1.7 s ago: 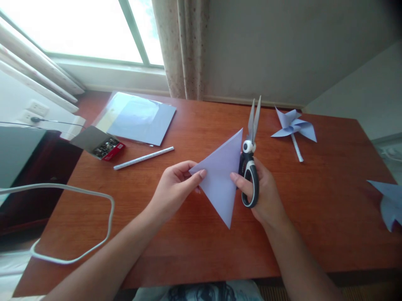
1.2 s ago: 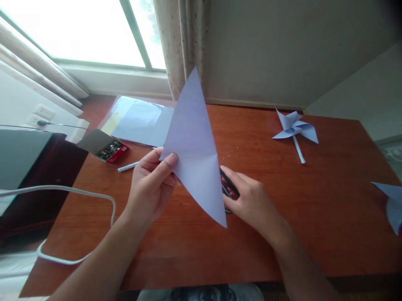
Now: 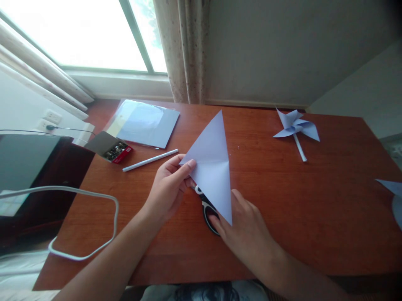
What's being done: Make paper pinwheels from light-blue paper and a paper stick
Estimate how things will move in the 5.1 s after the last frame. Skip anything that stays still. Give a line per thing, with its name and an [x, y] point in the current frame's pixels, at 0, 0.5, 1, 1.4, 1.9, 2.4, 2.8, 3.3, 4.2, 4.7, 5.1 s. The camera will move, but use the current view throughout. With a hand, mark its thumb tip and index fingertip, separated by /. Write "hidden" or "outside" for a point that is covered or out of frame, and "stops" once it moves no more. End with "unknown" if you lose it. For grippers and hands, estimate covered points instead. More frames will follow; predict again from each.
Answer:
light-blue square paper sheet: [212, 165] [219, 175] [220, 175] [218, 187] [226, 186] [232, 184] [231, 181] [234, 196] [231, 189] stops
left hand: [199, 162]/[197, 164] [207, 169]/[204, 172] [209, 174]/[218, 171] [220, 187]/[214, 172] [216, 180]/[212, 177] [218, 182]/[215, 177] [219, 184]/[216, 179] [225, 190]/[224, 192] [221, 182]/[216, 188] stops
right hand: [216, 211]/[216, 207] [240, 182]/[234, 165] [235, 184]/[235, 188] [232, 187]/[230, 170] [234, 179]/[234, 181] [236, 176]/[238, 177] [235, 177]/[238, 179] [238, 175]/[224, 170] [228, 184]/[231, 190] [228, 186]/[232, 192] [228, 186]/[231, 193]

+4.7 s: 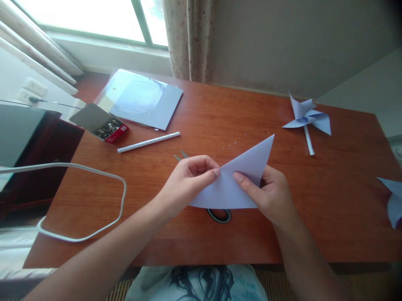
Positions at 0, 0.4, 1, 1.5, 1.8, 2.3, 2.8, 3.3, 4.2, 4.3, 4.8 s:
light-blue square paper sheet: [237, 179] [238, 179] [220, 195] [215, 191] [225, 189] [236, 174] [240, 181] [247, 174] [237, 182] [238, 183] [232, 178]
left hand: [228, 171]/[220, 178] [228, 170]/[220, 178] [221, 169]/[220, 174] [224, 169]/[222, 166] [226, 172]/[227, 169] [225, 173]/[221, 171] [228, 180]/[227, 180] [229, 174]/[223, 174] [227, 176]/[225, 182] [227, 177]/[225, 183] [223, 171]/[220, 175]
right hand: [234, 175]/[237, 182] [234, 174]/[237, 182] [234, 187]/[220, 179] [226, 192]/[215, 177] [234, 178]/[229, 169] [244, 170]/[240, 170] [240, 171]/[240, 175] [254, 163]/[253, 166] [242, 166]/[240, 170] [242, 166]/[241, 171] [236, 169]/[235, 175]

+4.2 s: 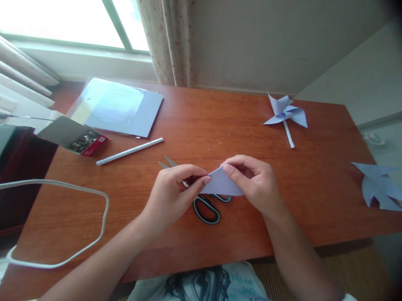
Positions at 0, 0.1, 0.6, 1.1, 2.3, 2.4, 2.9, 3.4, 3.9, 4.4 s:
light-blue square paper sheet: [220, 183] [221, 184] [216, 180] [207, 167] [185, 167] [180, 168] [179, 163] [185, 165] stops
black-and-white handled scissors: [197, 196] [197, 196] [197, 196] [197, 196] [205, 194] [210, 183] [232, 148] [217, 166] stops
left hand: [211, 179]/[209, 185] [211, 179]/[209, 185] [206, 174]/[204, 178] [193, 165]/[193, 167] [186, 167]/[185, 164] [180, 166]/[179, 161] [179, 159]/[181, 156] [188, 163]/[187, 162] [190, 163]/[188, 162] [188, 160]/[189, 159]
right hand: [224, 167]/[222, 171] [224, 167]/[224, 172] [218, 170]/[219, 176] [216, 175]/[220, 186] [222, 208]/[215, 182] [230, 208]/[223, 182] [231, 176]/[222, 152] [224, 194]/[207, 171] [221, 195]/[208, 171] [220, 194]/[208, 170]

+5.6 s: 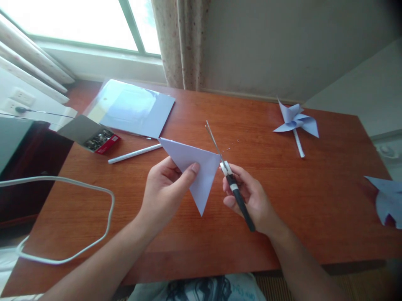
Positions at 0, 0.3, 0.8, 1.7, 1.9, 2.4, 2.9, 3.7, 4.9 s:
light-blue square paper sheet: [195, 168] [195, 168] [195, 168] [161, 151] [169, 154] [184, 159] [191, 163] [207, 168] [213, 167]
black-and-white handled scissors: [227, 172] [226, 172] [226, 170] [218, 169] [208, 179] [193, 195] [187, 195] [193, 209] [193, 209]
left hand: [199, 165]/[199, 166] [200, 166]/[199, 163] [200, 164]/[199, 165] [166, 146]/[161, 135] [175, 149]/[170, 146] [187, 155]/[185, 154] [193, 160]/[192, 159] [215, 173]/[212, 162] [210, 169]/[218, 160]
right hand: [220, 198]/[221, 170] [219, 198]/[220, 169] [220, 193]/[219, 169] [228, 193]/[225, 168] [219, 200]/[217, 179] [205, 210]/[202, 191] [204, 218]/[199, 202] [209, 184]/[216, 150] [213, 188]/[226, 146]

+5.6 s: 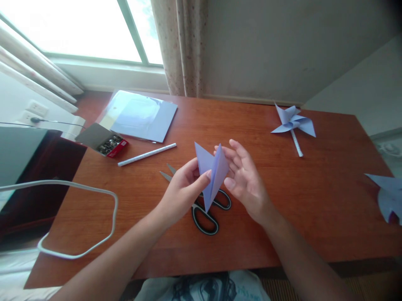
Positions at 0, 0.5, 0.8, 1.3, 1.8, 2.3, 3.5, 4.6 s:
light-blue square paper sheet: [212, 171] [209, 170] [211, 170] [214, 171] [211, 166] [228, 150] [227, 158] [220, 158]
left hand: [218, 172]/[219, 161] [211, 174]/[213, 173] [209, 176]/[211, 177] [203, 170]/[204, 171] [202, 161]/[203, 151] [210, 166]/[210, 169] [201, 157]/[203, 163] [225, 184]/[217, 186]
right hand: [225, 178]/[230, 141] [220, 180]/[227, 145] [214, 186]/[226, 146] [228, 175]/[245, 136] [233, 166]/[224, 160] [247, 151]/[244, 152] [247, 149]/[240, 149] [242, 151]/[236, 151]

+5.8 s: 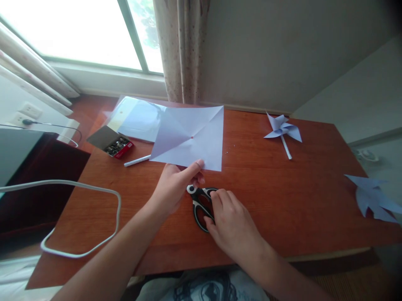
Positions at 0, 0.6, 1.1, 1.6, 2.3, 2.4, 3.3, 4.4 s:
light-blue square paper sheet: [192, 138] [179, 134] [210, 150] [213, 151] [189, 128] [178, 123] [170, 126] [173, 128]
black-and-white handled scissors: [193, 191] [255, 176] [251, 143] [252, 147] [236, 151] [227, 155] [205, 173] [204, 173]
left hand: [207, 161]/[204, 176] [196, 160]/[198, 175] [219, 174]/[220, 185] [220, 173]/[217, 188] [196, 156]/[195, 164] [188, 151]/[187, 159] [183, 148]/[185, 160] [186, 151]/[187, 162]
right hand: [211, 216]/[209, 200] [247, 206]/[245, 200] [233, 161]/[239, 163] [233, 164]/[235, 163] [229, 168]/[229, 175] [226, 172]/[225, 179] [211, 196]/[213, 196] [212, 192]/[213, 197]

